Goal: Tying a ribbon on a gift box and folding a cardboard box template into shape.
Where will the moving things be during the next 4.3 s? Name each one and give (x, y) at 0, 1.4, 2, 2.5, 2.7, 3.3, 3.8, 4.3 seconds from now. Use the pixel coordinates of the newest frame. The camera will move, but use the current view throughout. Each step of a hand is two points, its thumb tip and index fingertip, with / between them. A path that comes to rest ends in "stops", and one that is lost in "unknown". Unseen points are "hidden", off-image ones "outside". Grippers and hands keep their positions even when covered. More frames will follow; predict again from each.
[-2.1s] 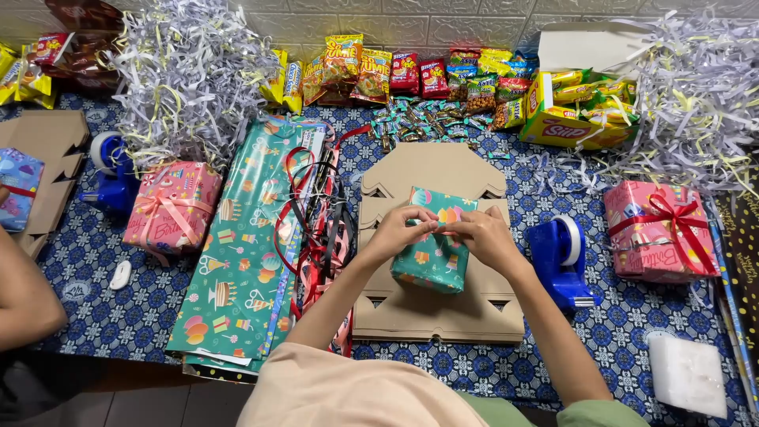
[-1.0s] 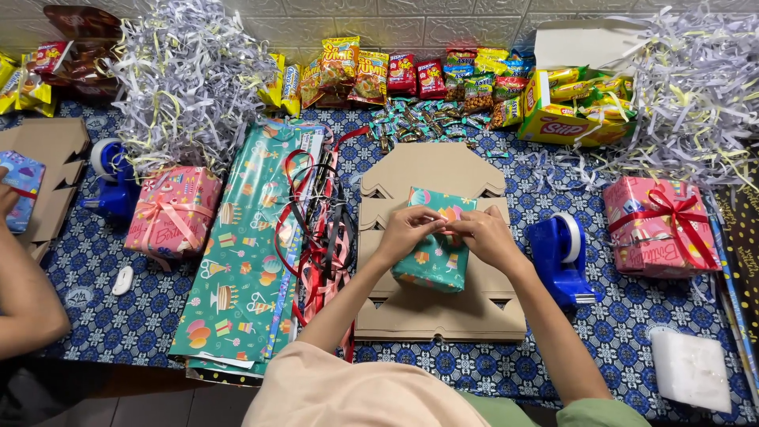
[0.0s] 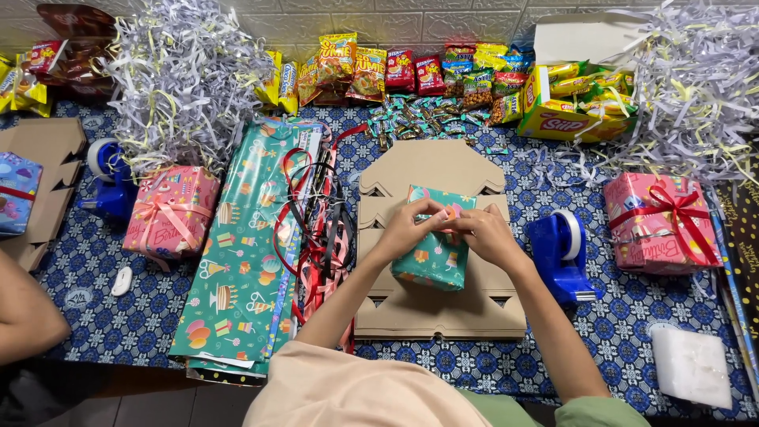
pink ribbon: (449, 216) (451, 228) (451, 215) (450, 233) (450, 232) (443, 214) (442, 211) (437, 210)
left hand: (445, 217)/(446, 215) (435, 228)/(442, 223) (437, 222)/(440, 218) (437, 224)/(439, 221) (438, 224)/(441, 221) (433, 218)/(437, 211) (432, 216)/(435, 204) (429, 212)/(433, 203)
right hand: (460, 235)/(457, 234) (463, 220)/(470, 220) (453, 215)/(448, 213) (464, 255)/(466, 247) (458, 241)/(464, 253) (457, 214)/(440, 218) (455, 212)/(443, 216) (441, 213)/(436, 221)

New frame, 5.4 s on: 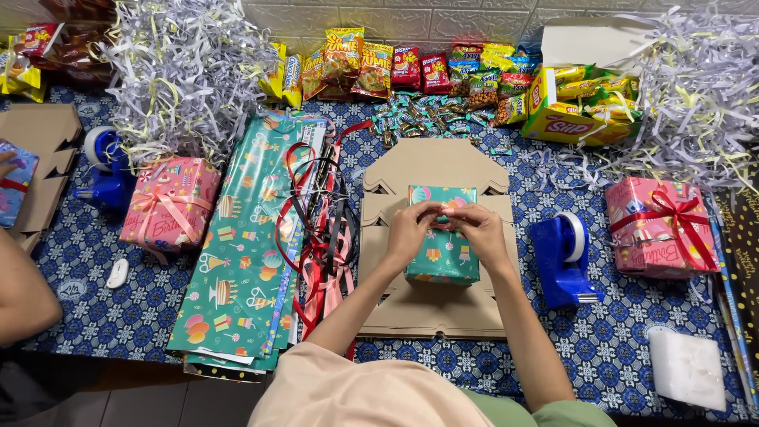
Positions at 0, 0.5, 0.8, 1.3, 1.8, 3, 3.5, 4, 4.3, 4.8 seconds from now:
left hand: (432, 216)/(443, 207) (439, 216)/(439, 206) (435, 213)/(440, 211) (435, 213)/(440, 211) (439, 219)/(442, 211) (442, 218)/(443, 214) (440, 211)/(435, 215) (443, 216)/(445, 216) (440, 218)/(442, 217) (444, 220)/(440, 225)

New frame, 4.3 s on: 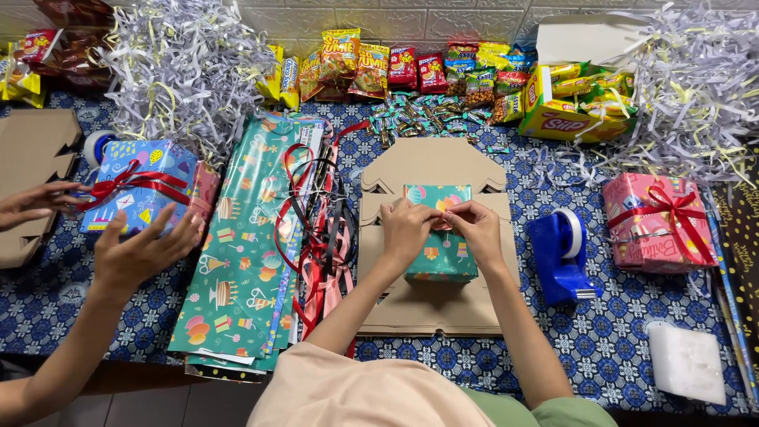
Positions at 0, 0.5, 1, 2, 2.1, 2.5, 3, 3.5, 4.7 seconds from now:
left hand: (437, 216)/(439, 214) (441, 217)/(437, 223) (442, 234)/(440, 222) (444, 219)/(436, 216) (445, 218)/(436, 215) (430, 219)/(420, 218) (422, 222)/(412, 222) (421, 219)/(408, 222) (417, 230)/(414, 216)
right hand: (443, 216)/(448, 211) (440, 216)/(444, 211) (442, 217)/(446, 213) (447, 217)/(451, 214) (445, 218)/(449, 215) (460, 224)/(462, 225) (459, 235)/(464, 236) (462, 234)/(467, 237) (481, 215)/(478, 205)

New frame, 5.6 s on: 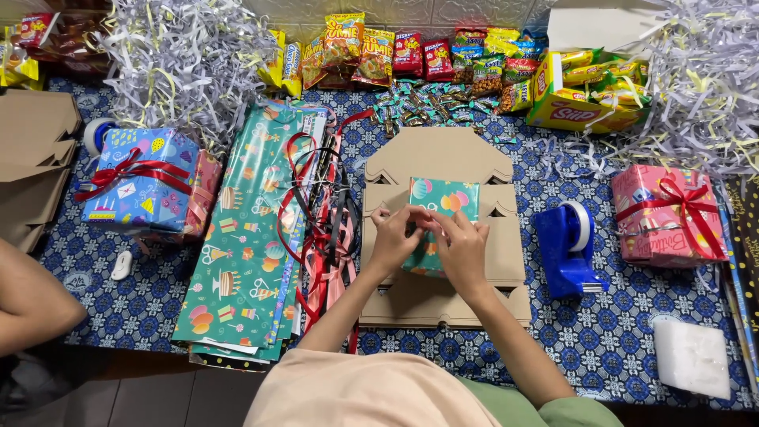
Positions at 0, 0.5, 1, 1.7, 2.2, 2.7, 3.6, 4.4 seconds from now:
left hand: (425, 230)/(430, 216) (418, 216)/(425, 212) (419, 226)/(429, 219) (424, 226)/(423, 215) (417, 219)/(420, 213) (423, 224)/(423, 217) (418, 228)/(409, 219) (419, 215)/(417, 214)
right hand: (430, 224)/(427, 212) (444, 259)/(431, 251) (456, 246)/(462, 223) (439, 237)/(446, 217) (433, 244)/(432, 242) (437, 250)/(435, 250) (446, 246)/(441, 248) (436, 218)/(434, 202)

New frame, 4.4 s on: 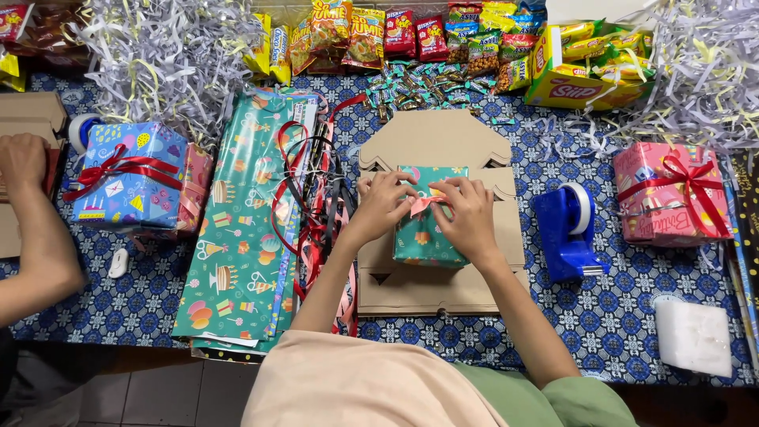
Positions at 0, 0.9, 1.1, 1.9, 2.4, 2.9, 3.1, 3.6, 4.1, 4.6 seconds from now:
left hand: (415, 201)/(413, 201) (413, 201)/(412, 201) (419, 209)/(415, 205) (412, 206)/(410, 204) (409, 215)/(409, 203) (422, 204)/(412, 197) (421, 204)/(416, 193) (415, 212)/(420, 169) (402, 209)/(419, 170) (409, 205)/(419, 184)
right hand: (433, 204)/(430, 187) (424, 209)/(427, 198) (423, 210)/(430, 202) (424, 211)/(427, 204) (425, 208)/(429, 201) (428, 207)/(430, 202) (428, 209)/(431, 202) (425, 210)/(429, 204) (425, 210)/(429, 203) (470, 193)/(466, 185)

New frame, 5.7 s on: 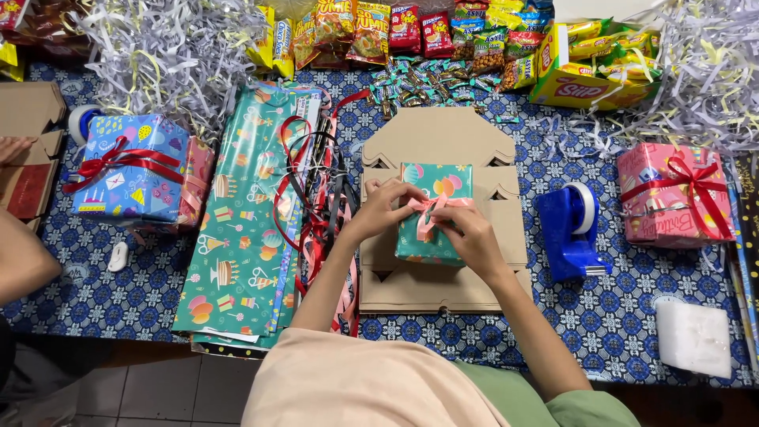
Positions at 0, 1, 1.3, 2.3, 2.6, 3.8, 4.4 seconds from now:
left hand: (415, 209)/(423, 200) (421, 209)/(426, 193) (418, 208)/(422, 190) (400, 213)/(416, 192) (404, 213)/(418, 194) (418, 194)/(422, 189) (411, 203)/(425, 195)
right hand: (438, 225)/(433, 215) (431, 209)/(433, 195) (427, 206)/(432, 200) (488, 202)/(505, 177) (484, 199)/(482, 190) (482, 181)/(483, 168) (436, 176)/(428, 170)

